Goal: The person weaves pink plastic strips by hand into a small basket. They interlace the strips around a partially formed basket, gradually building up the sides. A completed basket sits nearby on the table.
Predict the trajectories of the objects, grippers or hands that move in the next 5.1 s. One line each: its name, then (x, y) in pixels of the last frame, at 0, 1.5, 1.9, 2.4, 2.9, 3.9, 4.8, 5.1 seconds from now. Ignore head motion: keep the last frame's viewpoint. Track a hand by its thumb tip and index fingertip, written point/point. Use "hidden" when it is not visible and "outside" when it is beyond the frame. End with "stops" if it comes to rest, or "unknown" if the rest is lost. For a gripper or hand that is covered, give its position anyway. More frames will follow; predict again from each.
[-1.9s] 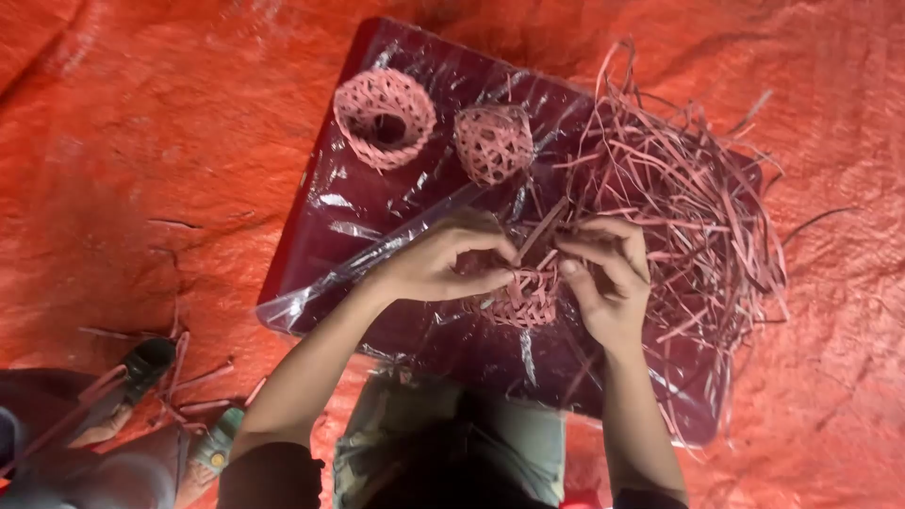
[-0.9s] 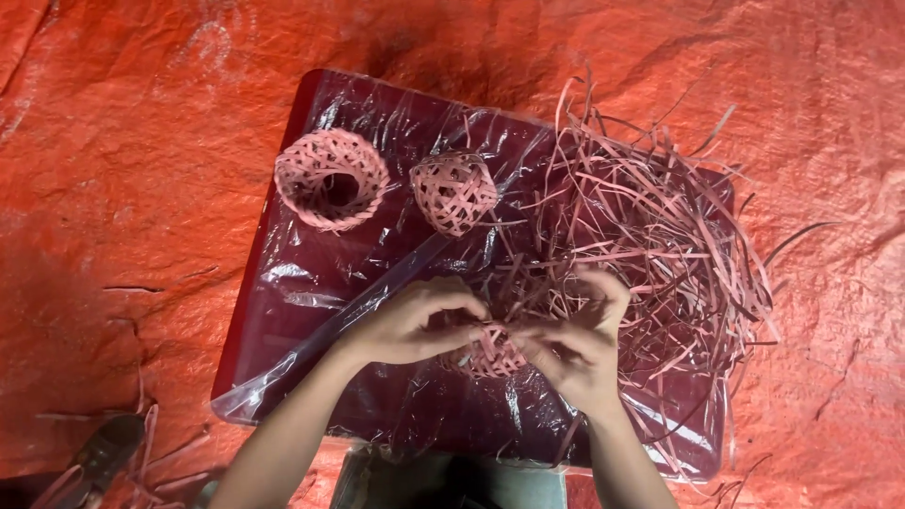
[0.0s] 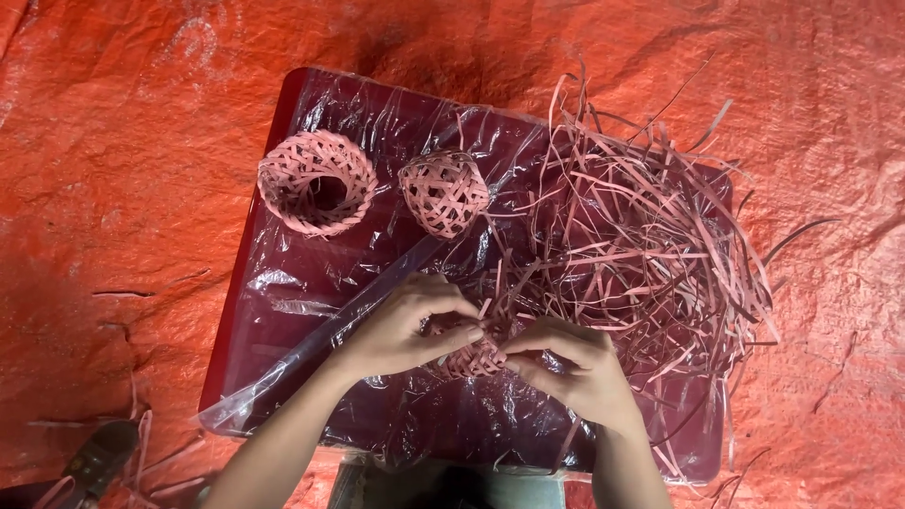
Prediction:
partially woven pink basket: (472, 349) (467, 347) (477, 326) (473, 299) (499, 299) (486, 307) stops
left hand: (477, 339)/(482, 328) (466, 352)/(452, 338) (461, 327)/(458, 316) (444, 309)/(447, 310) (477, 356)/(456, 335) (461, 330)/(446, 327) stops
right hand: (508, 367)/(505, 355) (505, 332)/(492, 343) (520, 316)/(521, 321) (502, 347)/(501, 354) (501, 338)/(493, 337) (490, 343)/(479, 333) (486, 347)/(473, 334) (490, 347)/(481, 333)

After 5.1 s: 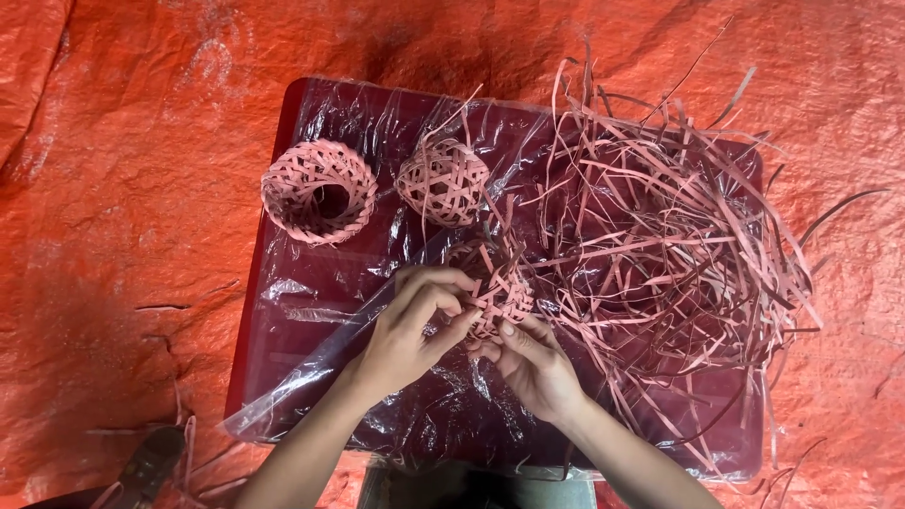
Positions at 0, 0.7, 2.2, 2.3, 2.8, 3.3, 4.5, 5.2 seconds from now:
partially woven pink basket: (495, 297) (501, 283) (550, 277) (537, 283) (539, 290) (523, 291) (530, 324) (535, 313)
finished pink lattice basket: (444, 182) (444, 182) (444, 182) (448, 185) (324, 157) (315, 176) stops
left hand: (474, 319)/(454, 318) (490, 321)/(471, 315) (459, 254)/(410, 193) (480, 231)/(419, 163) (375, 224)/(215, 128) (464, 287)/(417, 231) (522, 339)/(543, 313) (518, 331)/(537, 316)
right hand: (503, 335)/(492, 322) (507, 325)/(494, 310) (580, 311)/(560, 273) (569, 313)/(560, 308) (571, 317)/(567, 319) (554, 310)/(553, 329) (568, 282)/(571, 274) (565, 298)/(554, 282)

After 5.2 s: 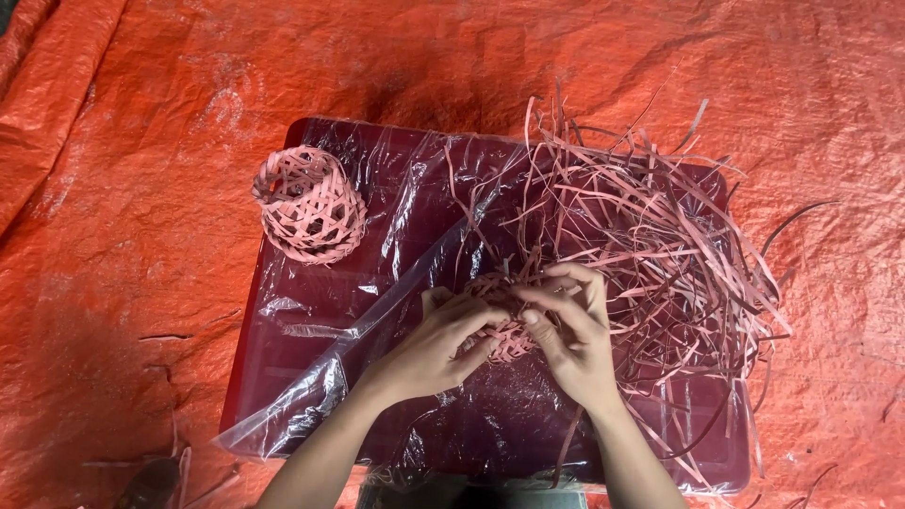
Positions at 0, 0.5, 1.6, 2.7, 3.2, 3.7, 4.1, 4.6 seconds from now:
partially woven pink basket: (506, 325) (497, 332) (492, 345) (492, 341) (491, 333) (485, 340) stops
left hand: (492, 343)/(509, 329) (486, 340)/(497, 321) (483, 357)/(511, 327) (490, 339)/(509, 326) (487, 326)/(508, 308) (483, 333)/(504, 329) (483, 338)/(503, 332) (482, 334)/(504, 314)
right hand: (532, 310)/(521, 294) (538, 322)/(545, 321) (518, 335)/(506, 334) (509, 344)/(506, 330) (495, 359)/(493, 315) (521, 331)/(501, 325) (517, 339)/(502, 339) (509, 346)/(500, 326)

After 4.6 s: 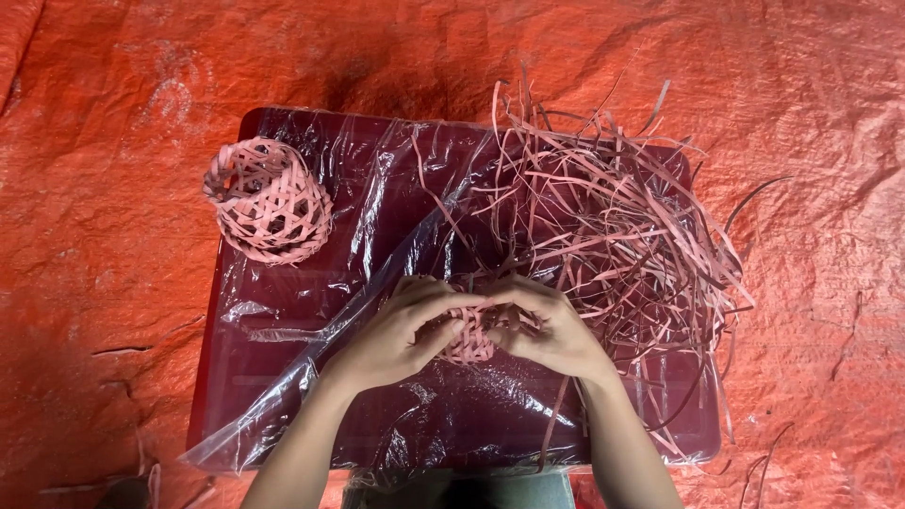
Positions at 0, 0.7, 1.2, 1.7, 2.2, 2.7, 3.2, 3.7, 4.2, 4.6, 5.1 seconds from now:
left hand: (462, 325)/(483, 303) (467, 321)/(492, 293) (458, 320)/(482, 286) (452, 321)/(476, 296) (472, 327)/(475, 305) (468, 320)/(471, 321) (472, 330)/(477, 284) (467, 319)/(476, 303) stops
right hand: (490, 335)/(480, 315) (472, 332)/(486, 313) (482, 341)/(472, 304) (497, 323)/(478, 306) (489, 322)/(491, 309) (490, 316)/(487, 309) (493, 312)/(494, 288) (490, 310)/(483, 314) (483, 325)/(474, 318) (484, 311)/(475, 297) (478, 319)/(471, 307)

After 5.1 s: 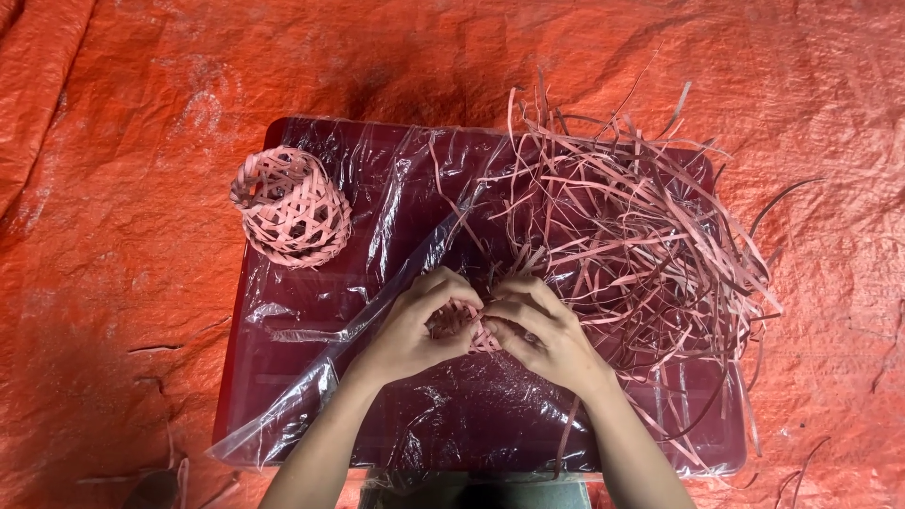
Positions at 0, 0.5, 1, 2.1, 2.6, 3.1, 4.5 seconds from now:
left hand: (476, 330)/(484, 309) (477, 315)/(479, 301) (473, 313)/(471, 304) (471, 324)/(467, 319) (469, 314)/(473, 312) (470, 326)/(469, 316) (475, 326)/(466, 309)

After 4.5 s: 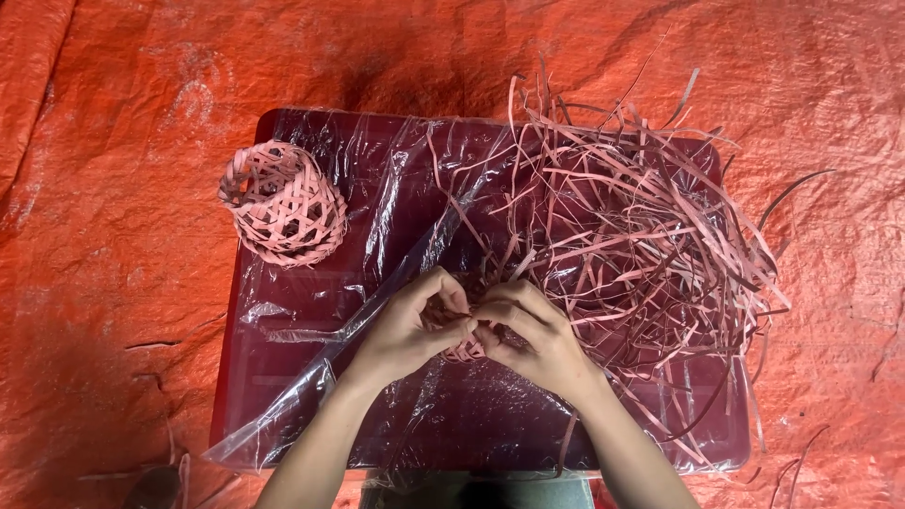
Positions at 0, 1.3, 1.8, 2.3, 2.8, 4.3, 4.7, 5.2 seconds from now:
partially woven pink basket: (467, 331) (492, 313) (490, 311) (488, 317) (484, 312) (491, 323) stops
left hand: (476, 327)/(467, 309) (473, 318)/(479, 299) (486, 319)/(488, 310) (492, 327)/(489, 313) (475, 317)/(483, 314) (487, 336)/(486, 350) (495, 342)/(488, 352) (501, 346)/(497, 325)
right hand: (477, 326)/(471, 319) (516, 297)/(515, 290) (508, 298)/(509, 290) (509, 301)/(516, 275) (500, 309)/(510, 274) (505, 329)/(506, 297) (498, 315)/(503, 310) (497, 314)/(503, 309)

